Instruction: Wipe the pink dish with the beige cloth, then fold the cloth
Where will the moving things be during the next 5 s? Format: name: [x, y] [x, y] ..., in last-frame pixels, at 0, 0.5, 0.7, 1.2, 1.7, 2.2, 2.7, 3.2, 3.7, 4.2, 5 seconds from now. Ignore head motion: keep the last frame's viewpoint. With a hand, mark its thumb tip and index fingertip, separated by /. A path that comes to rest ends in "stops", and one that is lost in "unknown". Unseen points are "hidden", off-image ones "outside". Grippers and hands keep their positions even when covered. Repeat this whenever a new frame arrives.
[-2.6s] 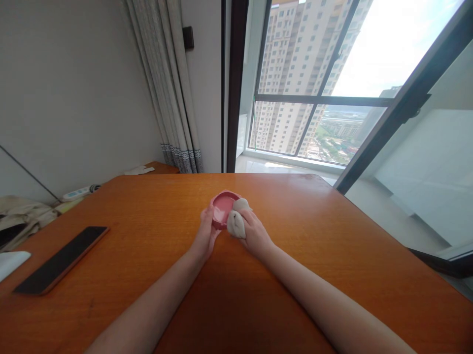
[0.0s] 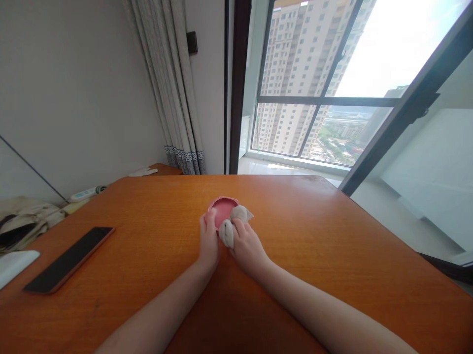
pink faceted dish: [223, 212] [222, 214] [215, 206] [230, 215] [233, 218] [237, 221] [238, 224] [234, 221] [235, 227] [234, 225] [237, 217]
beige cloth: [233, 226] [236, 220] [226, 226] [252, 216] [254, 214] [255, 218] [253, 213] [252, 217] [251, 214] [251, 214] [256, 215]
left hand: [211, 210]/[215, 214] [217, 209]/[219, 208] [211, 209]/[216, 207] [217, 210]/[219, 205] [228, 213]/[228, 212] [233, 215]/[225, 207] [232, 215]/[232, 212] [228, 214]/[225, 208] [228, 215]/[226, 210] [226, 215]/[226, 210] [228, 215]/[224, 207]
right hand: [231, 237]/[226, 229] [237, 236]/[228, 227] [231, 245]/[220, 225] [246, 216]/[237, 211] [250, 212]/[241, 207] [252, 208]/[243, 207] [251, 209]/[243, 207] [248, 211]/[240, 207] [248, 211]/[240, 208] [248, 214]/[241, 208] [249, 217]/[246, 206]

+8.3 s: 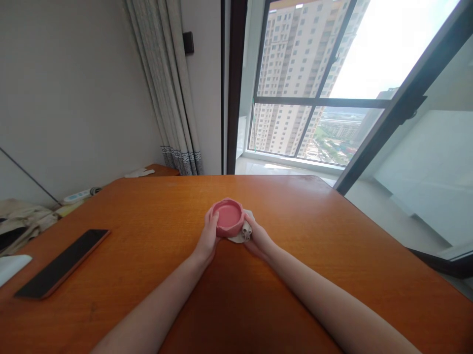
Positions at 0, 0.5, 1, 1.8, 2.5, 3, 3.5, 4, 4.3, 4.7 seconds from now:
pink faceted dish: [228, 217] [224, 214] [227, 219] [228, 216] [276, 211] [298, 209] stops
beige cloth: [245, 229] [241, 227] [245, 226] [230, 253] [226, 240] [225, 242] [233, 245] [219, 225] [224, 223] [225, 224]
left hand: [220, 213]/[219, 206] [221, 215]/[217, 209] [221, 214]/[219, 208] [218, 211]/[219, 206] [237, 253]/[241, 249] [243, 257]/[238, 247] [235, 234]/[234, 233] [188, 210]/[186, 212] [198, 218]/[190, 223] [193, 216]/[195, 214]

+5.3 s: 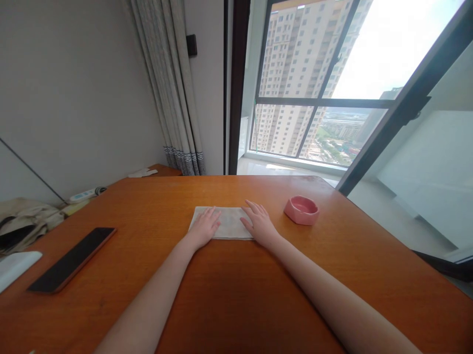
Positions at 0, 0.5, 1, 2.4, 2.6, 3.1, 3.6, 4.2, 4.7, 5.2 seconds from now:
pink faceted dish: [302, 209] [302, 209] [302, 209] [302, 209] [302, 209] [302, 209] [302, 209] [300, 208] [241, 214] [170, 199]
beige cloth: [226, 223] [223, 222] [226, 228] [271, 237] [311, 249] [336, 253] stops
left hand: [218, 222]/[219, 212] [200, 220]/[194, 222] [208, 212]/[208, 202] [240, 235]/[242, 223] [239, 234]/[240, 223] [241, 233]/[243, 230] [239, 239]/[244, 238] [243, 236]/[243, 238] [234, 232]/[244, 223] [182, 209]/[175, 210]
right hand: [243, 220]/[243, 210] [243, 224]/[248, 212] [242, 223]/[246, 215] [248, 241]/[250, 222] [288, 251]/[286, 233] [257, 237]/[245, 218] [238, 235]/[225, 228] [293, 214]/[298, 217] [246, 230]/[245, 229] [263, 219]/[263, 201]

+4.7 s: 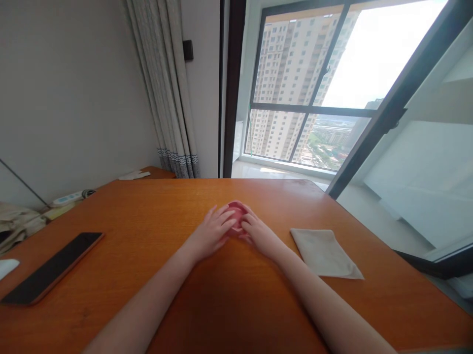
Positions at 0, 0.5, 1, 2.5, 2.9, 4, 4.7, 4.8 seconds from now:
pink faceted dish: [235, 217] [164, 202] [145, 213] [146, 213] [146, 213] [146, 213] [218, 213] [230, 219]
beige cloth: [324, 253] [324, 253] [324, 253] hidden [115, 262] stops
left hand: [228, 235]/[238, 226] [176, 213]/[169, 214] [157, 218]/[151, 215] unknown
right hand: [240, 233]/[239, 232] [257, 222]/[257, 204] [259, 221]/[260, 205] [252, 213]/[253, 206] [244, 222]/[239, 213] [247, 222]/[241, 214] [247, 211]/[243, 207] [246, 211]/[242, 207]

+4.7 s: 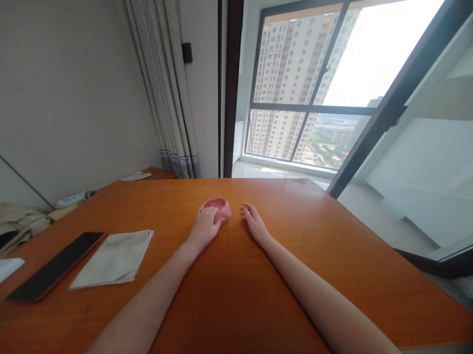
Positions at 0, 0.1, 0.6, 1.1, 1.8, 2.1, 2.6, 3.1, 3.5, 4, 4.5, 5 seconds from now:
pink faceted dish: [216, 211] [227, 217] [231, 220] [229, 221] [229, 221] [228, 223] [225, 220] [224, 210] stops
beige cloth: [115, 259] [115, 259] [115, 259] [117, 257] [250, 220] [242, 206] [238, 220] [232, 224] [228, 222] [224, 229] [221, 234] [226, 234]
left hand: [221, 219]/[221, 217] [232, 226]/[232, 224] [225, 226]/[227, 212] [101, 255]/[86, 265] [226, 207]/[225, 202] [223, 217]/[222, 207] [224, 218]/[225, 209] [222, 214]/[221, 207] [223, 215]/[214, 203] [218, 215]/[219, 197] [216, 216]/[220, 200] [221, 215]/[217, 202]
right hand: [245, 210]/[242, 206] [244, 209]/[240, 206] [240, 214]/[238, 208] [249, 208]/[240, 207] [253, 204]/[250, 201] [240, 222]/[242, 225] [233, 235]/[234, 231] [228, 228]/[231, 232] [227, 229]/[226, 230] [226, 232]/[225, 233] [223, 238]/[223, 239] [224, 237]/[223, 238]

